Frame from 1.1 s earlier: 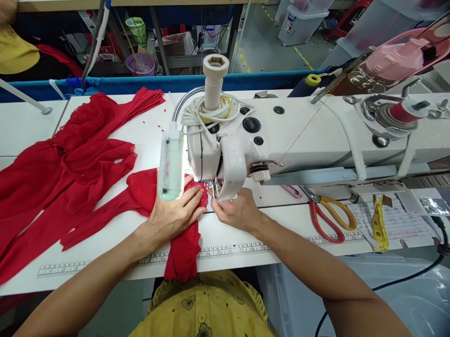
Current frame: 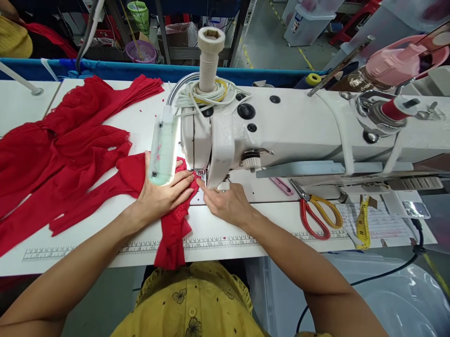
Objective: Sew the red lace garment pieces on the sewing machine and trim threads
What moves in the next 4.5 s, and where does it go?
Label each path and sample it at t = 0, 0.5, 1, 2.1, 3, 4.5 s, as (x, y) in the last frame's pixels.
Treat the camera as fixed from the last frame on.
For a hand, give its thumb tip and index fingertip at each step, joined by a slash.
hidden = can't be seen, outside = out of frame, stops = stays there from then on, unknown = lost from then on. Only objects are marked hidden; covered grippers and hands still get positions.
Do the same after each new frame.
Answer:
red lace bra piece: (163, 201) (150, 201) (152, 208) (191, 225) (192, 219) (195, 213)
left hand: (191, 189)/(195, 180) (180, 196)/(184, 184) (151, 205)/(152, 183) (196, 209)/(195, 191) (186, 198)/(185, 199) (192, 217)/(198, 199)
right hand: (208, 192)/(198, 181) (203, 194)/(199, 195) (185, 242)/(180, 240) (203, 204)/(201, 201) (200, 196)/(200, 201) (208, 210)/(199, 199)

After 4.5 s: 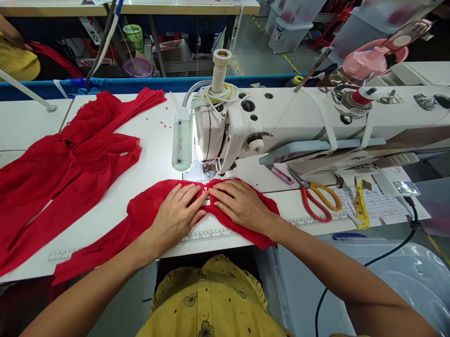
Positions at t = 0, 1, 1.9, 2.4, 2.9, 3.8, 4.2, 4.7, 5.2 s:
red lace bra piece: (207, 206) (206, 211) (206, 202) (206, 205) (204, 204) (209, 205) (207, 210) (207, 213) (212, 217)
pink thread snips: (279, 173) (279, 173) (279, 173) (279, 173) (279, 173) (263, 174) (227, 205) (226, 207) (229, 218)
left hand: (204, 210)/(208, 193) (207, 192)/(206, 195) (208, 190)/(203, 194) (209, 193)/(207, 196) (207, 192)/(204, 194) (206, 196)/(206, 199) (209, 200)/(207, 203) (210, 205)/(208, 207) (210, 209)/(212, 210)
right hand: (219, 202)/(209, 193) (215, 187)/(210, 191) (211, 190)/(209, 190) (218, 191)/(215, 195) (215, 192)/(214, 199) (269, 177)/(263, 177) (215, 208)/(229, 216) (215, 210)/(233, 219) (225, 215)/(219, 213)

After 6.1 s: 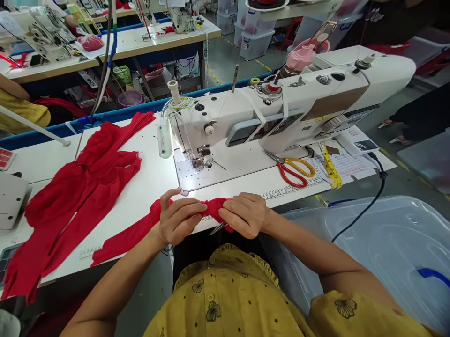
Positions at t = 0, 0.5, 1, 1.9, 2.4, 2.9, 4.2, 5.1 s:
red lace bra piece: (211, 209) (203, 198) (198, 192) stops
pink thread snips: (219, 227) (219, 182) (239, 165) (249, 155) stops
left hand: (199, 213)/(196, 220) (201, 196)/(202, 194) (185, 191)/(190, 181) (194, 192)/(197, 185) (190, 197)/(191, 185) (192, 198)/(193, 183) (191, 199)/(190, 181) (194, 196)/(195, 195)
right hand: (220, 214)/(218, 216) (208, 190)/(217, 191) (233, 169)/(240, 161) (200, 190)/(196, 186) (203, 194)/(199, 183) (203, 194)/(198, 183) (206, 196)/(200, 182) (222, 170)/(222, 169)

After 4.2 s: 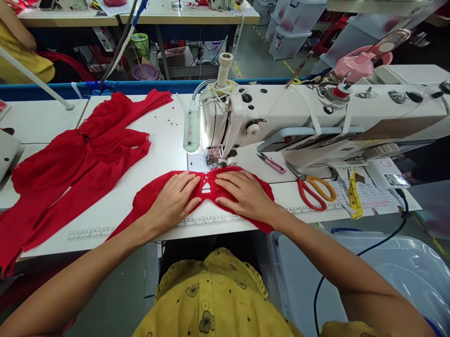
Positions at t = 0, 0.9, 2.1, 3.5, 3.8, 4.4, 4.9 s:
red lace bra piece: (206, 194) (207, 194) (197, 210) (193, 207) stops
pink thread snips: (271, 164) (271, 164) (271, 164) (264, 170) (214, 201) (215, 199) (214, 196)
left hand: (200, 198)/(202, 178) (207, 198)/(206, 195) (205, 194)/(200, 200) (203, 188)/(198, 197) stops
right hand: (218, 199)/(214, 182) (241, 174)/(241, 172) (214, 195)/(209, 192) (267, 176)/(262, 174) (208, 204)/(218, 215) (208, 198)/(217, 209) (209, 198)/(216, 210)

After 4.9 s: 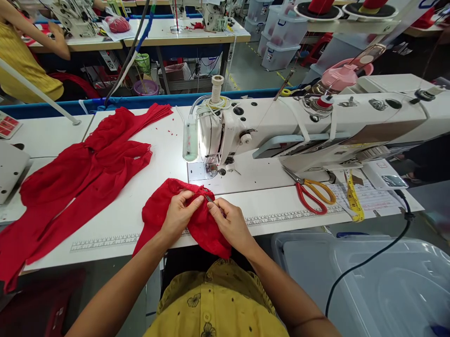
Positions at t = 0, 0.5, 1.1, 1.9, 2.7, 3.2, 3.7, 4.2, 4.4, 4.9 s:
red lace bra piece: (195, 215) (196, 215) (198, 219) (193, 220) (194, 221) (195, 221) (197, 222) (195, 220) (193, 216) (209, 203)
pink thread snips: (214, 203) (223, 197) (215, 190) (222, 199) (217, 206) (218, 204) (218, 198) (206, 224) (201, 235) (282, 223)
left hand: (205, 196)/(198, 206) (205, 198)/(198, 208) (207, 204)/(205, 210) (209, 202)/(201, 208) (210, 203)/(201, 210) (210, 203)/(203, 211) (207, 207)/(204, 211) (207, 198)/(195, 208) (205, 192)/(193, 206) (191, 196)/(197, 192)
right hand: (209, 204)/(216, 217) (215, 199)/(217, 206) (211, 201)/(216, 203) (224, 204)/(219, 199) (219, 213)/(221, 205) (222, 208)/(226, 210) (213, 201)/(216, 205) (224, 205)/(221, 210) (193, 248)/(199, 237) (266, 215)/(254, 215)

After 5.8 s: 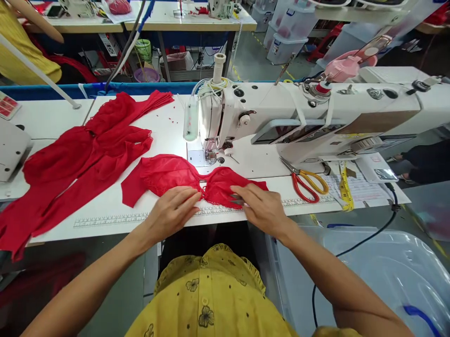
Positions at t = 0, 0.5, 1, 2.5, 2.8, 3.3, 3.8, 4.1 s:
pink thread snips: (238, 199) (215, 172) (215, 181) (213, 200) (212, 200) stops
left hand: (195, 209)/(205, 197) (203, 220)/(207, 203) (205, 220)/(208, 206) (198, 210)/(203, 205) (204, 213)/(206, 201) (203, 213)/(208, 203) (200, 192)/(200, 191) (198, 189)/(199, 193)
right hand: (248, 197)/(231, 186) (221, 173)/(215, 172) (207, 185)/(211, 185) (211, 202)/(221, 207) (210, 201)/(220, 206) (210, 198)/(219, 203) stops

